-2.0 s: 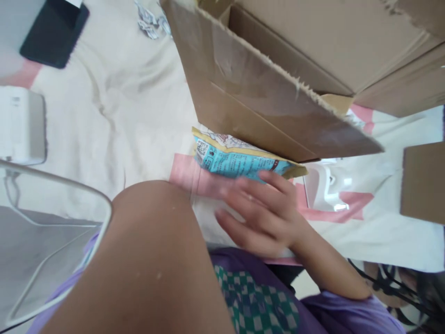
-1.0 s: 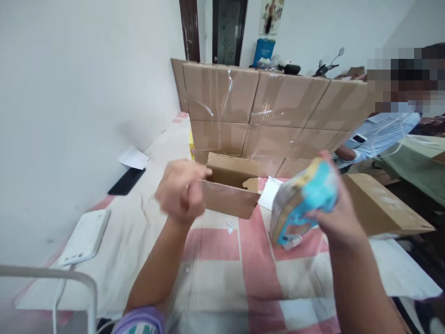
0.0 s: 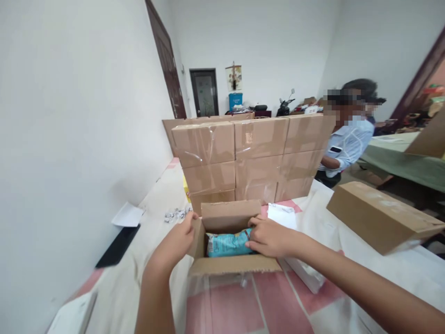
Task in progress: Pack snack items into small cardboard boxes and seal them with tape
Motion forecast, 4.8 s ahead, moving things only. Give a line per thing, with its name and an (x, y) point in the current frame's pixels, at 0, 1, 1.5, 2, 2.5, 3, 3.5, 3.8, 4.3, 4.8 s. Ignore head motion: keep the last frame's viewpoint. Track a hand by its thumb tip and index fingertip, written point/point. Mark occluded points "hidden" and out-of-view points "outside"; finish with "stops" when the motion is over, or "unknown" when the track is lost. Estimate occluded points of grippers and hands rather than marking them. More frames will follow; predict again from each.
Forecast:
small cardboard box: (233, 243) (236, 248) (240, 249) (241, 243) (241, 241) stops
left hand: (190, 229)/(199, 224) (223, 231)/(225, 218) (238, 247)/(231, 239) (251, 254)/(246, 245) (250, 254)/(241, 243) (256, 250)/(248, 232) (328, 284)/(303, 240) (325, 286)/(304, 240) (318, 283)/(303, 240) (318, 281)/(305, 241)
right hand: (246, 246)/(259, 250) (265, 239)/(266, 225) (260, 240)/(261, 215) (260, 239)/(254, 237) (261, 237)/(255, 237) (287, 222)/(281, 206) (327, 235)/(314, 227) (323, 241)/(309, 230) (327, 264)/(313, 243) (325, 271)/(308, 259)

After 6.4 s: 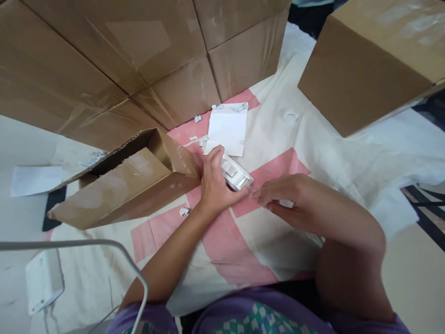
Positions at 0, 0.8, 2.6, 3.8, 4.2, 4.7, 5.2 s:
small cardboard box: (129, 183) (129, 183) (129, 183) (129, 183) (129, 183) (129, 183) (123, 194)
strip of clear tape: hidden hidden hidden (259, 264) (256, 242) (121, 224) (89, 168)
left hand: (252, 185)/(224, 148) (248, 199)/(231, 151) (238, 176)/(218, 148) (244, 183)/(221, 147) (247, 179)/(222, 147) (82, 250)/(107, 238) (109, 182)/(111, 165)
right hand: (264, 203)/(265, 216) (281, 209)/(274, 218) (277, 209)/(276, 216) outside (252, 246)/(244, 246) (142, 215)/(164, 201) (66, 168)/(82, 171)

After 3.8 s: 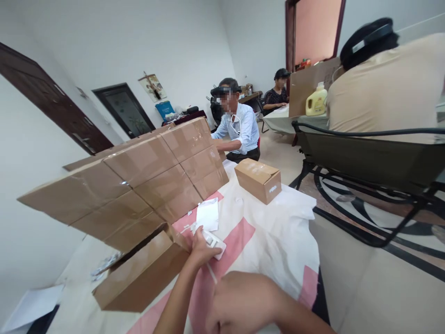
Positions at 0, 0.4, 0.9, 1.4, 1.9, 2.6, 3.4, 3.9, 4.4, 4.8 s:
small cardboard box: (141, 271) (141, 271) (141, 271) (155, 262) (155, 268) (154, 265) stops
strip of clear tape: (212, 274) (206, 255) (147, 270) (125, 254) (134, 255) (133, 250) (137, 255) (138, 255) (127, 254) (140, 251)
left hand: (219, 249)/(202, 227) (218, 242)/(202, 226) (122, 294)/(131, 291) (132, 262)/(132, 254) (130, 258)/(137, 244) (128, 248)/(132, 252) (131, 252)/(131, 261) (128, 255)/(123, 265) (107, 259)/(96, 267) (131, 252)/(120, 258)
right hand: (225, 331)/outside (204, 256)/(201, 258) (162, 252)/(169, 254) (122, 251)/(125, 253) (130, 251)/(129, 252) (141, 249)/(133, 254) (144, 258)/(144, 258) (155, 247)/(153, 255) (155, 250)/(145, 252) (159, 251)/(146, 245)

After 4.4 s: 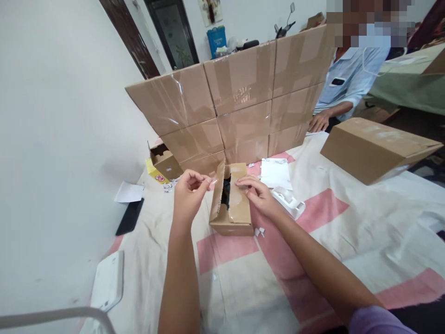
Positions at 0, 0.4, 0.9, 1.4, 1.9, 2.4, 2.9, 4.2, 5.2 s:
small cardboard box: (232, 201) (233, 200) (234, 199) (234, 199) (234, 198) (238, 196) (238, 194) (230, 196) (228, 194)
strip of clear tape: (224, 183) (233, 184) (235, 187) (232, 184) (230, 185) (234, 180) (237, 179) (230, 182) (227, 181)
left hand: (212, 180)/(200, 183) (229, 182)/(217, 184) (231, 187)/(219, 186) (229, 182)/(219, 184) (225, 178)/(217, 183) (227, 174)/(220, 181) (226, 172)/(220, 180) (224, 179)/(208, 170) (226, 181)/(209, 173)
right hand: (245, 189)/(237, 187) (246, 191)/(238, 181) (247, 192)/(237, 178) (246, 193)/(235, 187) (247, 192)/(238, 197) (251, 189)/(242, 192) (251, 190)/(243, 176) (243, 199)/(233, 183) (241, 196)/(228, 182)

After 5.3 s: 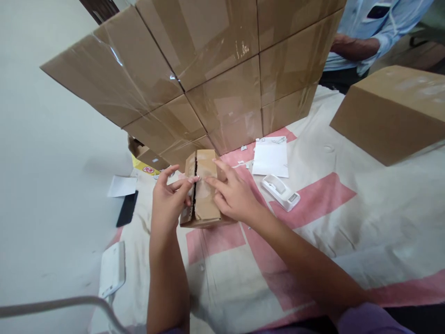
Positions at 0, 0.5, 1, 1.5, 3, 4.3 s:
small cardboard box: (204, 190) (204, 189) (204, 190) (214, 195) (224, 216) (222, 219)
white label sheet: (270, 157) (270, 157) (270, 157) (270, 157) (275, 157) (287, 156)
left hand: (195, 179)/(180, 169) (192, 179)/(186, 176) (199, 176)/(187, 173) (194, 179)/(197, 172) (214, 187)/(218, 181) (214, 187)/(217, 181)
right hand: (218, 191)/(204, 180) (217, 191)/(209, 180) (216, 192)/(208, 182) (219, 192)/(219, 190) (290, 165)/(290, 166) (284, 165)/(280, 168)

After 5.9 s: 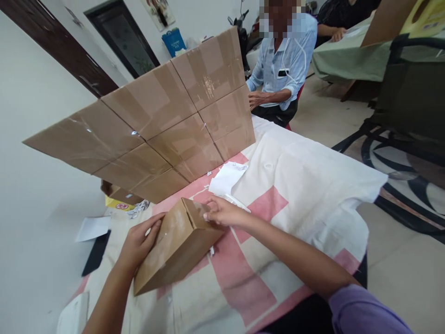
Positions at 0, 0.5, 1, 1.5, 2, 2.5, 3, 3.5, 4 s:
small cardboard box: (177, 246) (169, 248) (166, 197) (190, 170) (290, 131) (269, 127) (269, 127) (269, 127) hidden
small white paper scrap: (147, 232) (138, 237) (183, 239) (192, 225) (204, 218) (207, 220) (114, 222) hidden hidden
left hand: (159, 224)/(163, 217) (147, 225)/(151, 221) (159, 241)/(173, 230) (194, 222)/(192, 224) (203, 220)/(207, 216) (203, 225)/(205, 215) (116, 224)/(116, 222) (136, 214)/(125, 208) (133, 216)/(126, 211)
right hand: (200, 218)/(205, 209) (203, 253)/(185, 201) (207, 210)/(211, 168) (217, 186)/(236, 147) (282, 154)/(314, 130) (277, 157)/(281, 152) (183, 172)/(184, 168) (125, 207)/(132, 203) (141, 200)/(147, 200)

